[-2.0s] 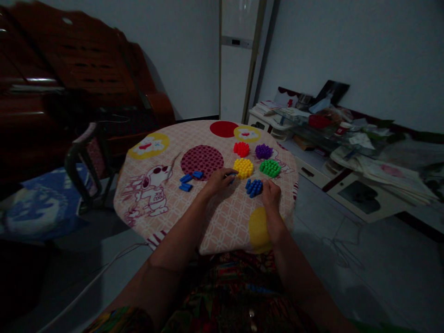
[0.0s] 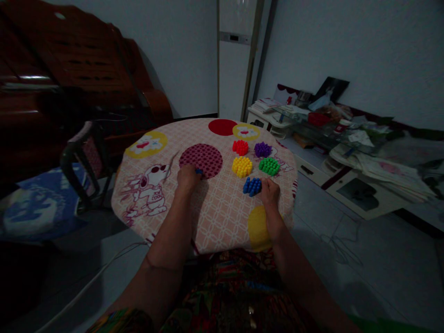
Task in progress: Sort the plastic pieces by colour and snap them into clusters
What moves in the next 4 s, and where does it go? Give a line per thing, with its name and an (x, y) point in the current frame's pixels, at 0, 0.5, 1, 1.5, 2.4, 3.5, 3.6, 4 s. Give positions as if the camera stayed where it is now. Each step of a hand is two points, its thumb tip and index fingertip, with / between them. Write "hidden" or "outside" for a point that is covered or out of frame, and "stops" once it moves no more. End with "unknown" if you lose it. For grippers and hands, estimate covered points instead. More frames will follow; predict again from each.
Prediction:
blue plastic piece: (198, 172) (235, 182) (242, 183) hidden hidden hidden hidden hidden
blue plastic piece: (184, 178) (184, 178) (184, 178) (202, 181) (237, 185) hidden hidden hidden
blue plastic piece: (185, 186) (185, 186) (185, 186) (185, 186) (185, 186) (188, 189) (187, 183) (237, 193)
left hand: (200, 175)/(197, 171) (233, 180)/(235, 175) (241, 180)/(245, 180) (192, 175)/(187, 172) (239, 193)/(240, 187) (189, 185)/(185, 183) (190, 190)/(188, 186) (235, 191)/(240, 188)

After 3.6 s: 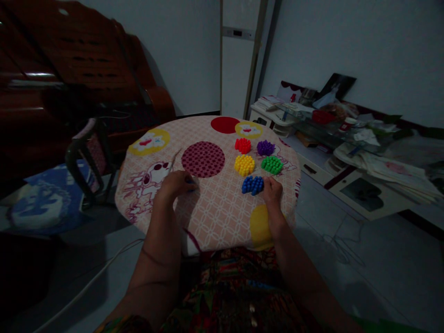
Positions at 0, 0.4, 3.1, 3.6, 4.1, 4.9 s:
blue plastic piece: (189, 180) (239, 191) hidden hidden hidden hidden
blue piece cluster: (253, 185) (253, 185) (205, 151) (192, 156) stops
green piece cluster: (272, 165) (272, 165) (223, 167) (208, 172) (208, 172) (215, 176)
yellow piece cluster: (244, 165) (244, 165) (211, 134) (212, 129) (200, 123) (200, 123)
red piece cluster: (243, 145) (243, 145) (243, 145) (243, 145) (238, 144) (211, 143)
purple piece cluster: (266, 148) (266, 148) (266, 148) (257, 148) (252, 150) (221, 157)
left hand: (192, 187)/(190, 184) (238, 190)/(242, 186) (208, 162)/(208, 149) (200, 138)/(201, 132) (188, 133)/(186, 130) (212, 156)/(213, 146)
right hand: (266, 178)/(264, 187) (267, 177)/(264, 187) (222, 149)/(221, 149) (255, 136)/(254, 135) (251, 137)/(251, 138) (227, 136)/(225, 134)

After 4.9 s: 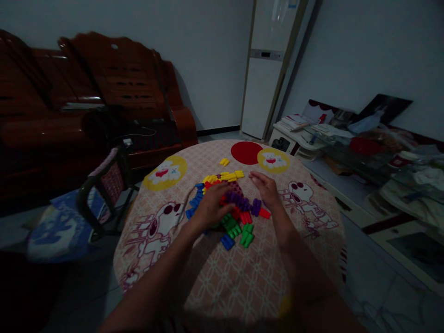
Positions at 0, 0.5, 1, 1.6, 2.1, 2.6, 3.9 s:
blue piece cluster: (195, 202) (188, 211) (193, 221) stops
green piece cluster: (234, 228) (237, 228) (199, 209) (198, 203) (200, 209) (203, 194) (203, 194)
yellow piece cluster: (223, 177) (223, 177) (223, 177) (204, 172) (222, 188) (217, 181) (217, 181)
red piece cluster: (237, 212) (220, 189) (215, 205) stops
purple piece cluster: (243, 202) (239, 194) (227, 200) (227, 200) (230, 203) stops
left hand: (233, 207)/(235, 191) (220, 205)/(225, 193) (197, 183)/(195, 177) (189, 181)/(192, 180) (200, 179)/(204, 176) (198, 176)/(200, 177) (227, 185)/(229, 183)
right hand: (253, 179)/(249, 174) (250, 188)/(247, 185) (238, 161)/(234, 161) (215, 169)/(214, 173) (237, 182)/(233, 182) (247, 181)/(245, 183) (256, 183)/(256, 181)

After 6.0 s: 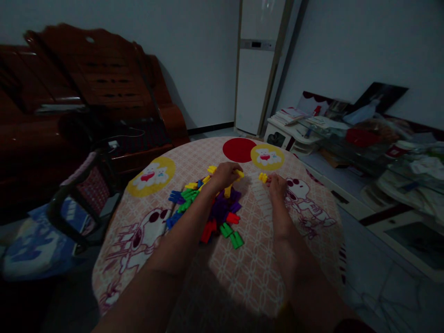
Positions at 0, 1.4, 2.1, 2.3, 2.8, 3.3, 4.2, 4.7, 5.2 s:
left hand: (236, 176)/(241, 172) (216, 175)/(214, 171) (258, 189)/(253, 183) (257, 189)/(253, 183) (265, 190)/(255, 179) (229, 181)/(227, 178) (246, 184)/(250, 181) (253, 186)/(254, 182) (251, 185)/(253, 181)

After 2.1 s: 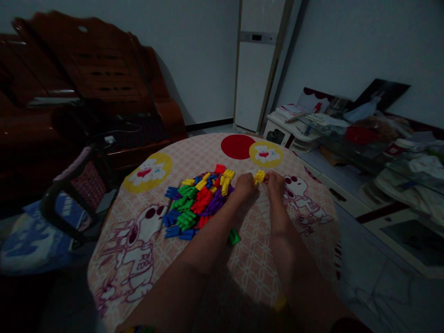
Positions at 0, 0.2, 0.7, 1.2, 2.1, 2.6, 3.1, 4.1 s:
left hand: (256, 186)/(252, 180) (255, 186)/(251, 180) (263, 187)/(254, 176) (227, 178)/(225, 174) (244, 181)/(248, 178) (251, 183)/(252, 179) stops
right hand: (272, 171)/(265, 175) (272, 171)/(265, 175) (272, 171)/(265, 175) (271, 171)/(264, 175) (271, 171)/(265, 175) (271, 171)/(264, 176) (271, 171)/(264, 175) (256, 173)/(256, 175)

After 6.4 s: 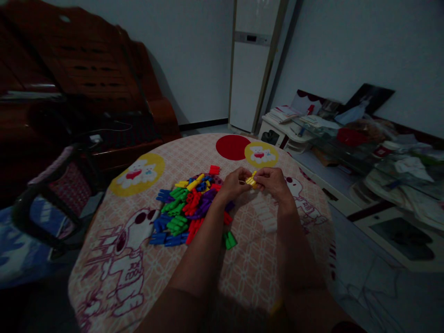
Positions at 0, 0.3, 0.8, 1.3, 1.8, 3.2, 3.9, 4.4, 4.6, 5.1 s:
left hand: (251, 186)/(251, 177) (219, 174)/(219, 167) (197, 185)/(199, 180) (218, 173)/(218, 166) (235, 179)/(236, 179) (249, 188)/(247, 176) (227, 187)/(231, 181) (237, 180)/(243, 178) (236, 184)/(242, 181) (244, 192)/(242, 183)
right hand: (253, 176)/(255, 179) (267, 180)/(266, 183) (258, 183)/(257, 184) (247, 174)/(246, 178) (263, 169)/(261, 169) (265, 174)/(261, 177) stops

